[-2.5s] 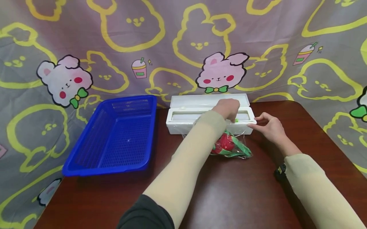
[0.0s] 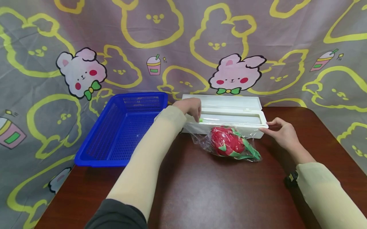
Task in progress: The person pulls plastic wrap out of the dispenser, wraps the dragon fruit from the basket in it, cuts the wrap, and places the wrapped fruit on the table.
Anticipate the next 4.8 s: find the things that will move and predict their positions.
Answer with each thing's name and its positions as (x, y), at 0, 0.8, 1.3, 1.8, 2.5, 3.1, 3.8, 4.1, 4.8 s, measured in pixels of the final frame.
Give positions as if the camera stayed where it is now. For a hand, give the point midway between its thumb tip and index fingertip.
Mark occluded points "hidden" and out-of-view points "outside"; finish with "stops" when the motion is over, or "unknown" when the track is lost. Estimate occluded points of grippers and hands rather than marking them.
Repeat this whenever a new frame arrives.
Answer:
green sliding cutter tab: (201, 120) (198, 121) (199, 120) (191, 120) (180, 119) stops
right hand: (265, 127) (264, 127) (263, 125) (262, 126) (262, 125) (265, 123) (263, 132) (261, 133) (256, 128)

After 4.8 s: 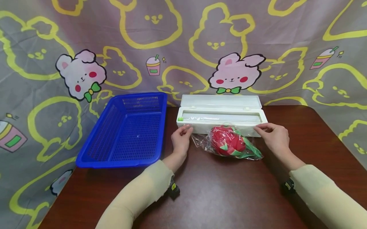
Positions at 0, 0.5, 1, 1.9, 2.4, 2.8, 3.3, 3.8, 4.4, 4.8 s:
red and green dragon fruit: (231, 142) (231, 142) (231, 142) (230, 146) (229, 147) (227, 148) stops
clear plastic wrap sheet: (227, 139) (227, 139) (230, 141) (230, 145) (229, 146) (227, 147) (226, 149) stops
left hand: (192, 127) (196, 126) (211, 131) (225, 147) (223, 148) (223, 148) (221, 133) (225, 139) (223, 136) (223, 137)
right hand: (257, 127) (257, 125) (249, 130) (240, 137) (235, 133) (228, 138) (226, 142) (226, 143) (240, 135) (244, 147)

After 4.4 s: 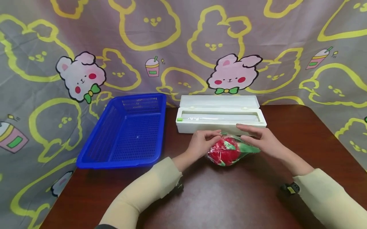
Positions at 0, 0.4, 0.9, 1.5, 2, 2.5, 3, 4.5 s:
red and green dragon fruit: (227, 150) (227, 150) (225, 150) (226, 148) (227, 153) (228, 150) (228, 149) (259, 148)
clear plastic wrap sheet: (225, 149) (226, 149) (224, 148) (225, 147) (227, 153) (228, 150) (228, 149) (258, 148)
left hand: (222, 135) (222, 136) (215, 132) (217, 146) (217, 145) (219, 150) (219, 151) (249, 145)
right hand: (239, 134) (243, 146) (241, 148) (241, 147) (241, 150) (241, 147) (239, 147) (268, 145)

